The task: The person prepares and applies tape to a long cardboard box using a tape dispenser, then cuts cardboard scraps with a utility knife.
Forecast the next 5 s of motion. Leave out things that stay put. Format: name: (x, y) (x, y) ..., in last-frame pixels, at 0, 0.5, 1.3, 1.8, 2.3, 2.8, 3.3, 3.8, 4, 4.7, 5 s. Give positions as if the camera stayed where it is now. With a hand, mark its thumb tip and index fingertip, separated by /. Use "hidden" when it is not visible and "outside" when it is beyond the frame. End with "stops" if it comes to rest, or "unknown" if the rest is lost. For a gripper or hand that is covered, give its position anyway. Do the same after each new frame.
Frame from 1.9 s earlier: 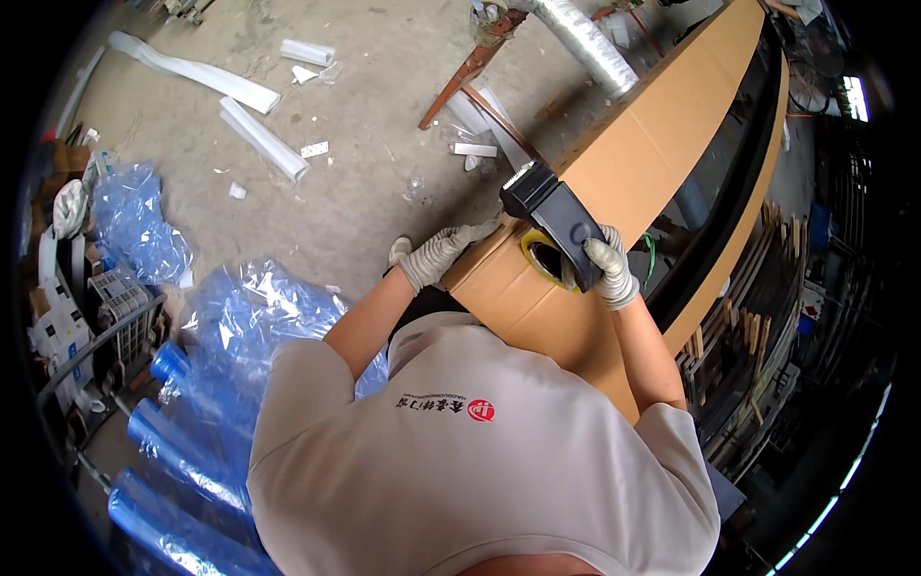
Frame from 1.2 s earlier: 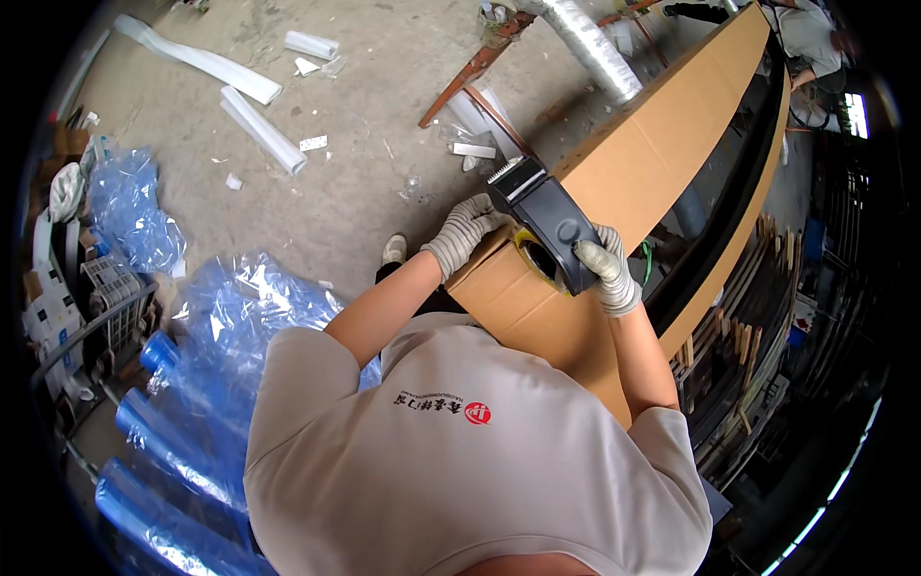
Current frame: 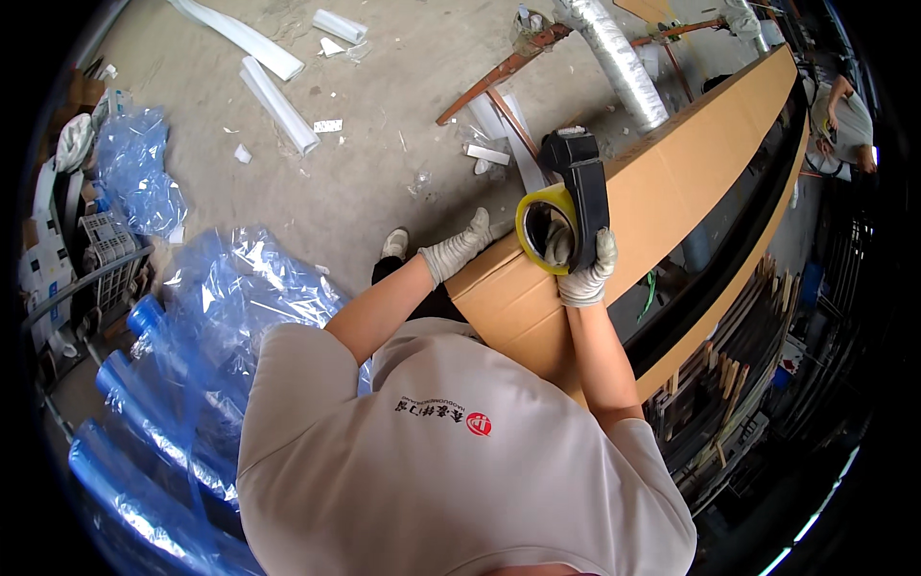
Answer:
black tape dispenser with yellow tape roll: (567, 204) (555, 170) (666, 215) (717, 307) (687, 284) (668, 288) (665, 284) (655, 319) (642, 320) (632, 321) (602, 350)
left hand: (435, 207)/(524, 215) (477, 210)/(512, 209) (664, 297)/(657, 196) (694, 356)/(725, 311) (666, 333)/(683, 309) (650, 340)/(662, 298) (644, 338)/(660, 298) (639, 351)/(656, 313) (646, 320)/(639, 297) (595, 235)/(613, 243) (590, 245)/(609, 266)
right hand: (609, 236)/(568, 210) (607, 191)/(571, 169) (670, 263)/(652, 211) (709, 368)/(731, 363) (680, 355)/(701, 333) (676, 329)/(692, 320) (667, 322)/(689, 315) (727, 315)/(704, 318) (708, 315)/(687, 323) (609, 377)/(621, 281) (611, 340)/(579, 304)

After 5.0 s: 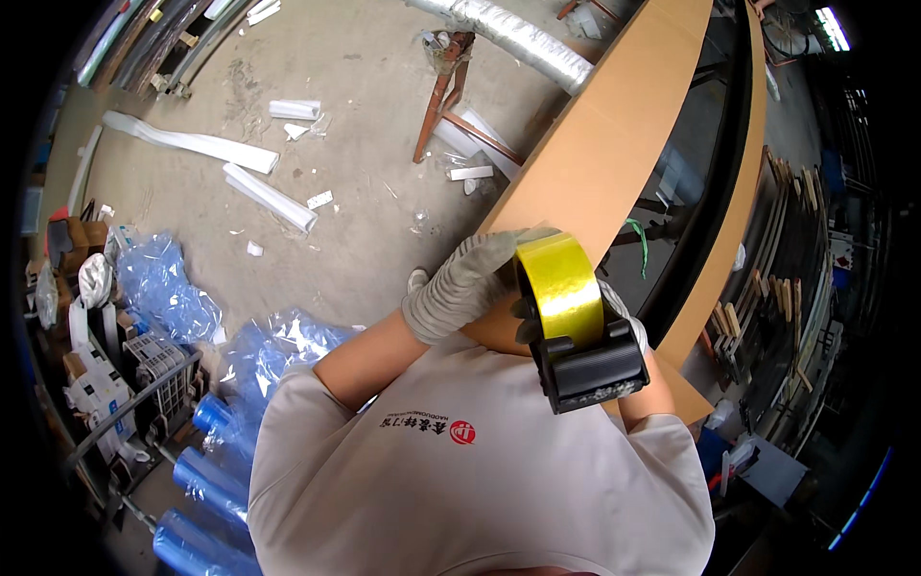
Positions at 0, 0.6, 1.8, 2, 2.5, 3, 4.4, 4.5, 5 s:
black tape dispenser with yellow tape roll: (573, 320) (551, 282) (536, 267) (534, 267) (531, 268) (535, 266) (596, 303) (594, 288) (640, 330)
left hand: (508, 224)/(554, 236) (418, 174)/(420, 175) (430, 257)/(488, 259) (450, 246)/(496, 256) (470, 219)/(489, 228) (480, 260)/(519, 260) (540, 321)/(546, 255) (544, 318)/(551, 254) (546, 354)/(576, 315)
right hand: (576, 307)/(537, 283) (557, 301)/(560, 295) (533, 271)/(544, 281) (535, 271)/(544, 280) (532, 271)/(542, 283) (536, 276)/(544, 284) (576, 291)/(582, 282) (571, 288)/(575, 282) (632, 346)/(643, 329)

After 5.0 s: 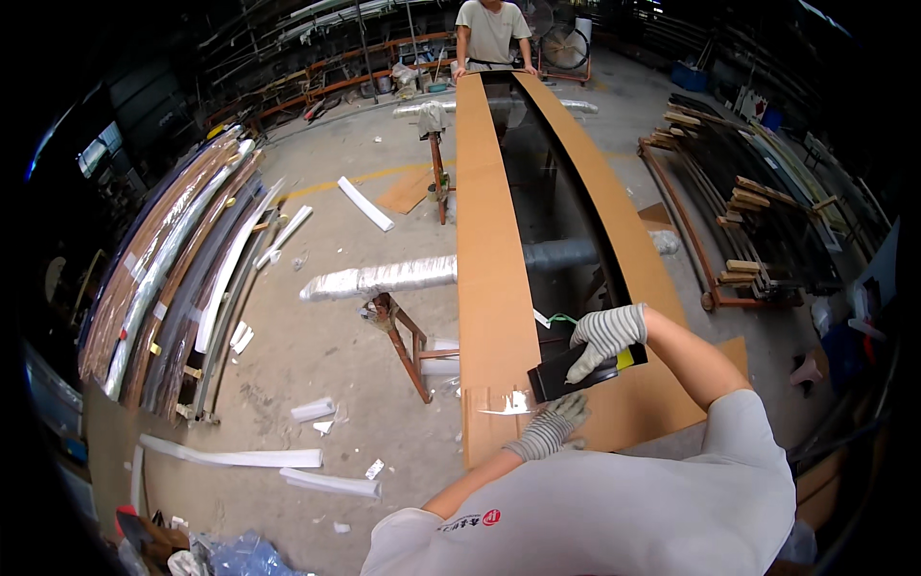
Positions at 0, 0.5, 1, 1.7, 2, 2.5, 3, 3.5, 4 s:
black tape dispenser with yellow tape roll: (583, 369) (540, 406) (501, 418) (576, 425) (594, 414) (631, 393) (658, 400) (688, 409) (697, 380)
left hand: (582, 444)/(580, 404) (489, 411)/(507, 396) (449, 436)/(448, 434) (507, 454)/(479, 421) (543, 451)/(533, 409) (557, 461)/(552, 408) (494, 411)/(476, 399) (416, 485)/(453, 480) (549, 371)/(537, 360)
right hand: (579, 381)/(593, 366) (561, 421)/(556, 402) (505, 425)/(510, 419) (586, 430)/(599, 421) (586, 422)/(597, 408) (599, 410)/(613, 398) (671, 392)/(657, 394) (701, 420)/(678, 420) (703, 409)/(705, 393)

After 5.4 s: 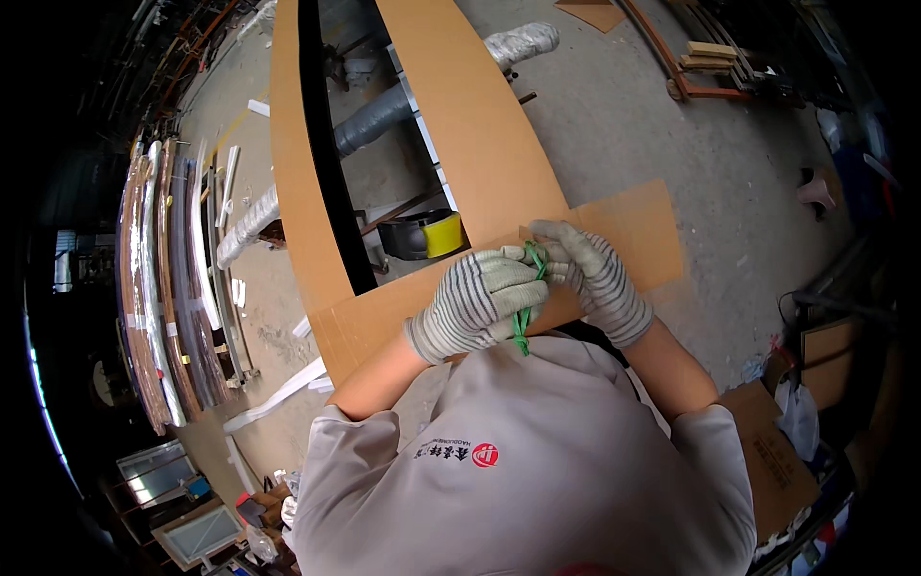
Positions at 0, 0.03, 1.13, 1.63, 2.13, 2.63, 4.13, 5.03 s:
utility knife with green cord: (531, 266) (544, 272) (587, 230) (601, 306) (644, 326) hidden hidden hidden
L-shaped cardboard scrap: (633, 233) (633, 233) (633, 233) (633, 233) (633, 233) (645, 258) (619, 290) (669, 321)
left hand: (528, 320)/(540, 293) (537, 326)/(550, 301) (560, 325)/(558, 254) (556, 328)/(553, 255) (592, 289)/(583, 221) (594, 313)/(637, 252) (604, 219)/(599, 212) (611, 350)/(633, 316)
right hand: (565, 225)/(524, 237) (571, 236)/(536, 244) (571, 220)/(572, 216) (602, 313)/(603, 305) (643, 326)/(643, 318) (577, 253)/(567, 247) (605, 313)/(596, 310) (585, 340)/(578, 337)

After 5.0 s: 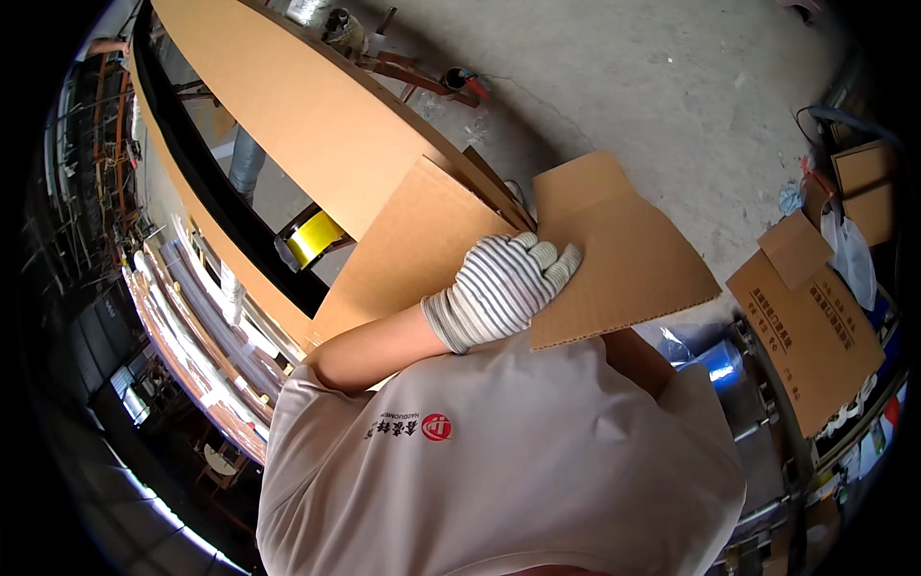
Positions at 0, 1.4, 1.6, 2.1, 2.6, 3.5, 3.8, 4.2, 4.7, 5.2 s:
black tape dispenser with yellow tape roll: (309, 239) (309, 239) (309, 239) (309, 239) (309, 239) (308, 249) (259, 265) (393, 224) (503, 126) (522, 151)
utility knife with green cord: hidden hidden hidden (516, 38) (406, 28) hidden hidden hidden hidden hidden
L-shaped cardboard scrap: (616, 256) (532, 65) outside (307, 102) (245, 148) (255, 151) stops
left hand: (556, 301)/(573, 247) (542, 156)/(564, 130) (489, 101)/(453, 68) (344, 155)/(361, 135) (281, 201)/(296, 174) (487, 207)/(447, 213) (477, 195)/(437, 192) (348, 288)/(379, 225) (412, 214)/(424, 213) (453, 351)/(474, 347)
right hand: (555, 258)/(547, 255) (665, 192)/(641, 151) (680, 114)/(654, 86) (507, 18)/(485, 24) (407, 28)/(398, 34) (293, 244)/(297, 208) (242, 232)/(260, 242) (428, 200)/(437, 186) (526, 118)/(532, 104) (545, 149)/(547, 137)

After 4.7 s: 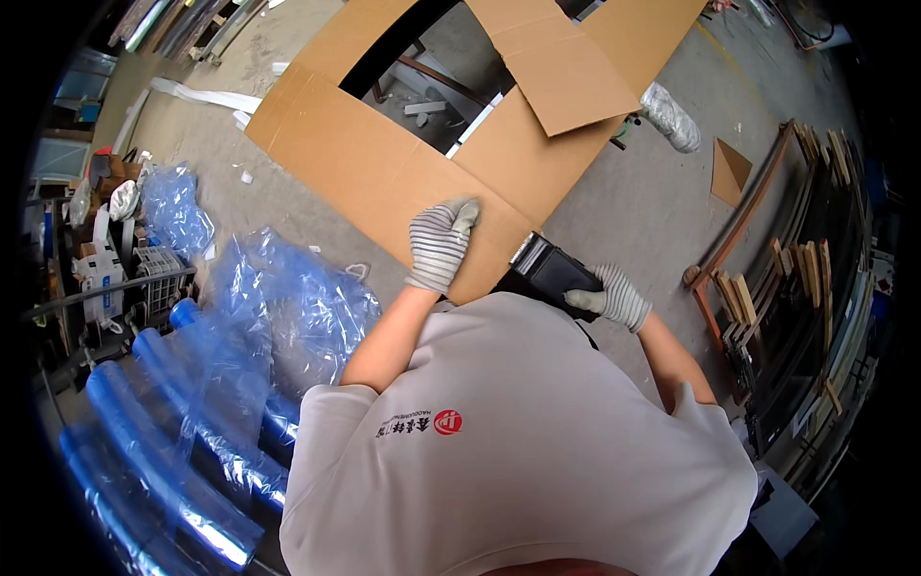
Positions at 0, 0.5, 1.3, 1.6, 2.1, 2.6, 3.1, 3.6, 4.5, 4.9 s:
black tape dispenser with yellow tape roll: (554, 276) (522, 272) (497, 248) (521, 265) (567, 297) (531, 319) (526, 310) (540, 317) hidden hidden
left hand: (483, 209)/(480, 215) (316, 233)/(316, 247) (455, 263)/(468, 262) (453, 262)/(466, 262) (318, 240)/(350, 231) (510, 307)/(502, 272) (451, 259)/(455, 253) (454, 242)/(447, 216) (440, 257)/(461, 248) (341, 220)/(368, 201)
right hand: (565, 297)/(568, 293) (527, 295)/(530, 290) (482, 245)/(491, 244) (463, 229)/(461, 225) (555, 303)/(552, 296) (523, 343)/(545, 303) (535, 333)/(537, 313) (547, 335)/(549, 323) (472, 255)/(481, 248) (496, 250)/(512, 250)

